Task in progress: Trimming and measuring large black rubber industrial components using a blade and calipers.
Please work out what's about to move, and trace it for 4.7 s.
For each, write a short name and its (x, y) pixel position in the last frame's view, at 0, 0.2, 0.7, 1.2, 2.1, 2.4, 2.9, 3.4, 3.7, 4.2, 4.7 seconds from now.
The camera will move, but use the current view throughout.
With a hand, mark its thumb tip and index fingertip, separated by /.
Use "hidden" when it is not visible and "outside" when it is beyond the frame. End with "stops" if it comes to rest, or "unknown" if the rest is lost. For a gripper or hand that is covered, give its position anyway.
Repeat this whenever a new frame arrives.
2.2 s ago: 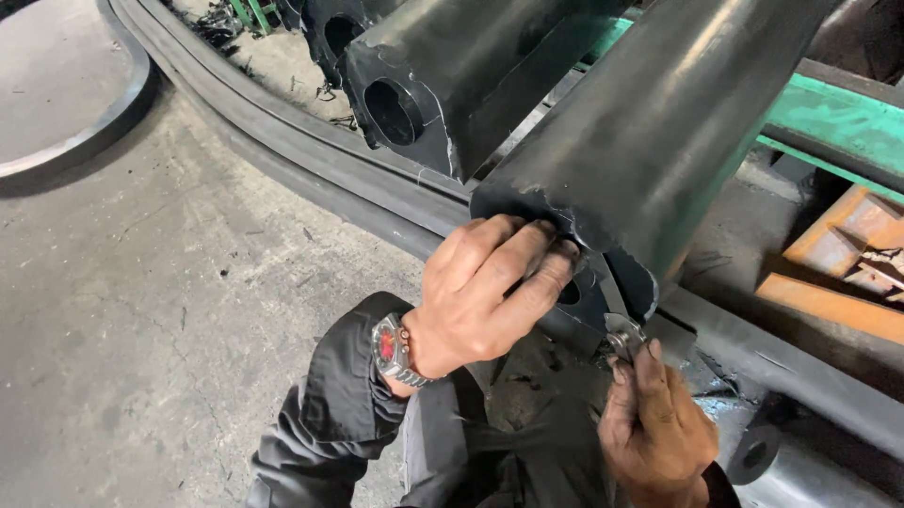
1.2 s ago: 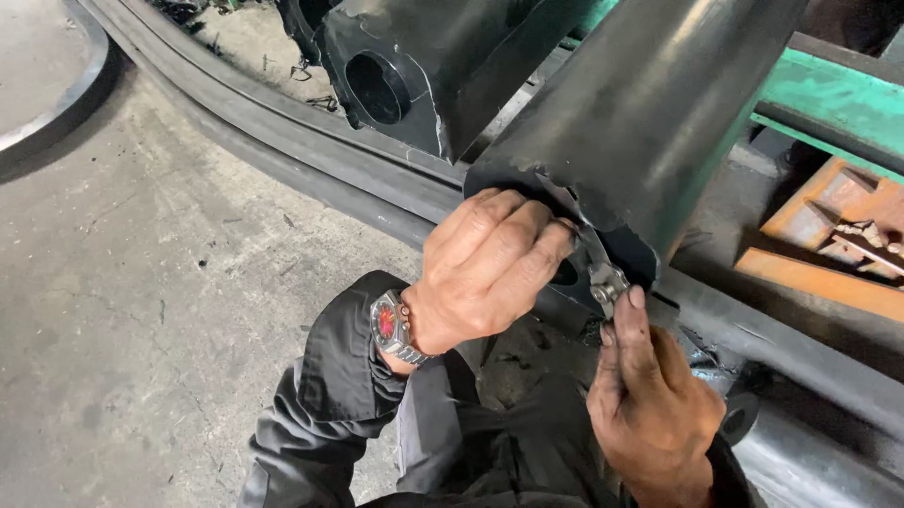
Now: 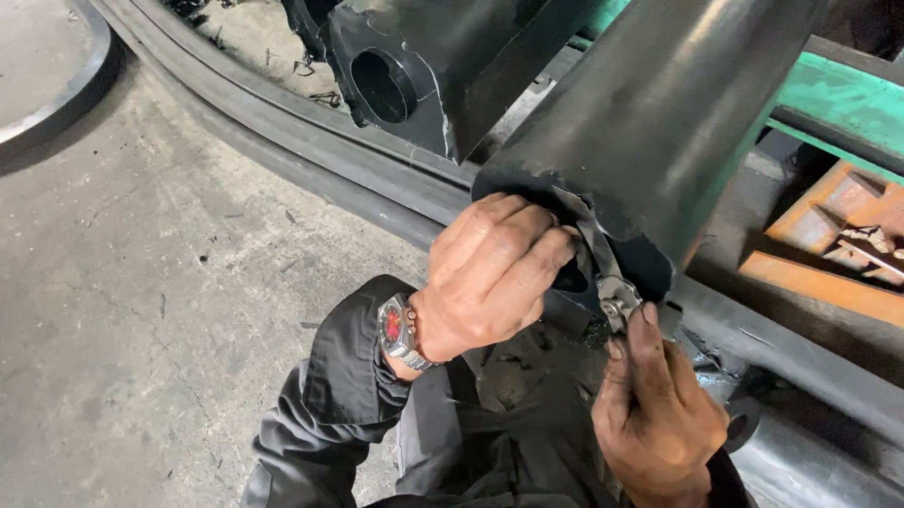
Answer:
snap-off blade knife with metal handle: (617, 299) (622, 295) (607, 266) (628, 275) (564, 243) (559, 240) (567, 231) (581, 217) (592, 218) (614, 236) (829, 210)
ring-shaped black rubber trimming: (579, 257) (580, 257) (545, 234) (542, 229) (486, 227) (494, 228) (531, 230) stops
left hand: (555, 243)/(565, 226) (558, 245)/(569, 223) (527, 231)/(511, 194) (509, 218)/(519, 196) (465, 206)/(448, 188) (470, 225)/(453, 208) (489, 235)/(469, 186) (535, 267)/(486, 203) (552, 280)/(493, 208) (585, 308)/(524, 237) (557, 319)/(501, 264)
right hand: (618, 339)/(644, 303) (623, 336)/(649, 305) (623, 313)/(632, 262) (647, 316)/(660, 280) (613, 305)/(572, 238) (609, 288)/(570, 229) (621, 270)/(582, 221) (648, 277)/(572, 217) (668, 273)/(588, 216) (718, 275)/(622, 228) (838, 394)/(825, 330)

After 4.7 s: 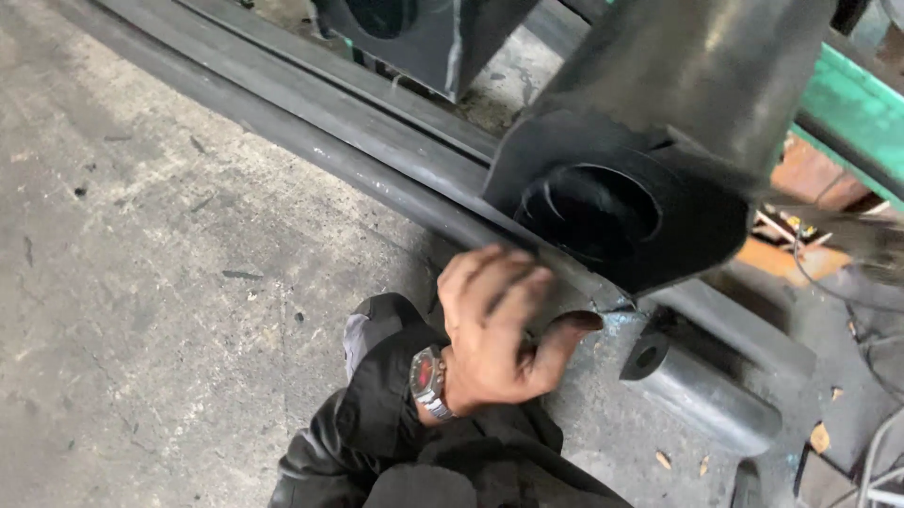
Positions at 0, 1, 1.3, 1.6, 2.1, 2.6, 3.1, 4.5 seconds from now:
snap-off blade knife with metal handle: (840, 223) (626, 320) (617, 309) (632, 311) (580, 285) (566, 297) (566, 286) (764, 399)
ring-shaped black rubber trimming: (579, 219) (588, 223) (599, 241) (619, 253) (578, 268) (598, 270) (566, 281) hidden
left hand: (595, 325)/(551, 269) (642, 281)/(643, 275) (637, 293)/(657, 279) (623, 313)/(665, 292) (591, 320)/(602, 308) (577, 327)/(574, 319) (581, 343)/(571, 338) (685, 316)/(686, 230)
right hand: (807, 385)/(817, 335) (621, 342)/(656, 333) (610, 329)/(644, 319) (611, 329)/(646, 324) (563, 310)/(591, 307) (554, 317)/(595, 314) (518, 325)/(546, 300) (747, 397)/(776, 379)

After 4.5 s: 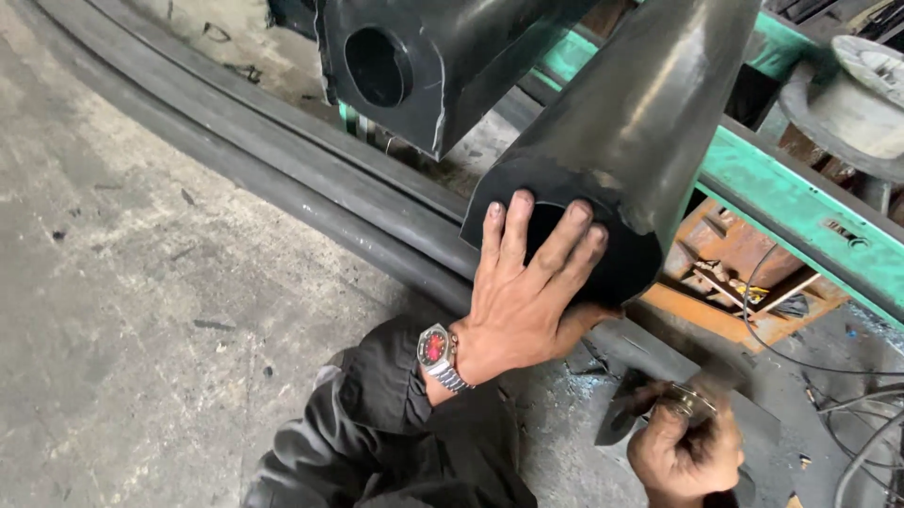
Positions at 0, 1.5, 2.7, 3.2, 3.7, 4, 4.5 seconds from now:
snap-off blade knife with metal handle: (688, 402) (642, 256) (588, 214) (599, 230) (599, 243) (588, 246) (598, 322)
left hand: (609, 318)/(598, 235) (495, 227)/(476, 202) (426, 199)/(412, 180) (442, 200)/(423, 188) (449, 203)/(430, 189) (453, 207)/(435, 191) (442, 242)/(421, 221)
right hand: (673, 401)/(696, 384) (686, 304)/(671, 240) (634, 251)/(585, 190) (638, 271)/(599, 208) (635, 276)/(614, 211) (620, 287)/(605, 220) (613, 364)/(614, 330)

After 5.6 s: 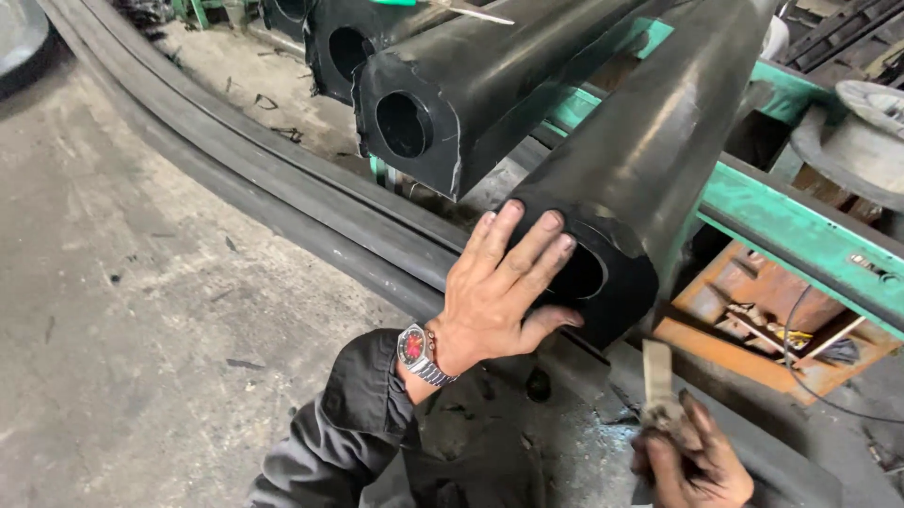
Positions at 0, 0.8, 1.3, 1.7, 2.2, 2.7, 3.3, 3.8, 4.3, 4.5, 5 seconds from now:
snap-off blade knife with metal handle: (661, 413) (551, 304) (537, 288) (461, 304) (490, 428) (544, 398) (659, 335) (636, 333) (626, 319) (625, 322) (629, 314)
long black hollow rubber fender: (661, 134) (661, 134) (661, 134) (661, 134) (661, 134) (661, 134) (611, 143) (617, 137) (623, 107) (631, 112) (634, 104)
left hand: (576, 317)/(567, 238) (473, 244)/(440, 176) (382, 276)/(363, 237) (359, 286)/(346, 255) (482, 218)/(475, 186) (463, 221)/(466, 210) (444, 255)/(447, 241) (459, 253)/(446, 205) (557, 211)/(525, 126) (548, 213)/(529, 136) (554, 202)/(533, 132)
right hand: (655, 434)/(683, 402) (537, 323)/(573, 299) (519, 302)/(554, 278) (464, 327)/(476, 299) (490, 441)/(506, 409) unknown

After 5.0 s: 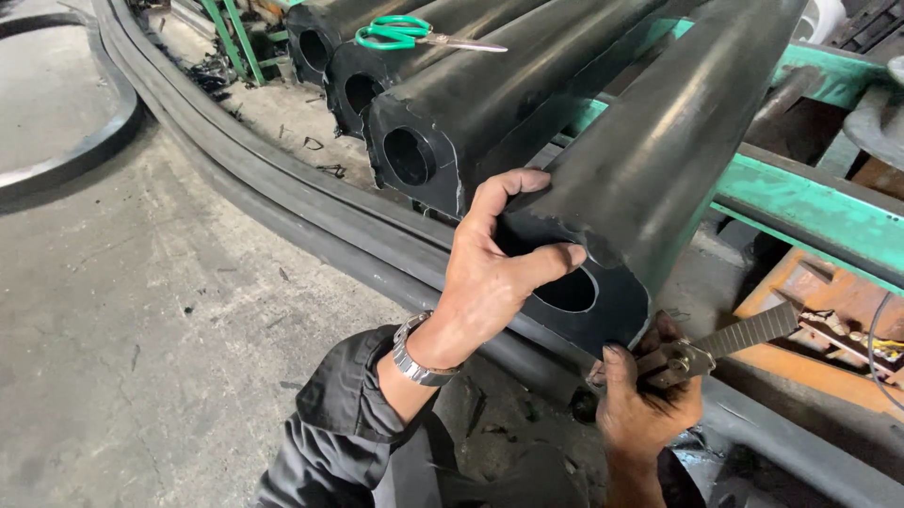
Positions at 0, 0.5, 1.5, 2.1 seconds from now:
snap-off blade knife with metal handle: (686, 360) (698, 364) (696, 381) (681, 376)
long black hollow rubber fender: (675, 130) (657, 131) (605, 140) (539, 180)
left hand: (577, 255)/(550, 186) (556, 242)/(543, 188) (539, 255)/(511, 167) (535, 274)/(484, 194)
right hand: (613, 347)/(658, 325) (618, 345)/(664, 321) (624, 366)/(655, 363) (600, 346)/(641, 318)

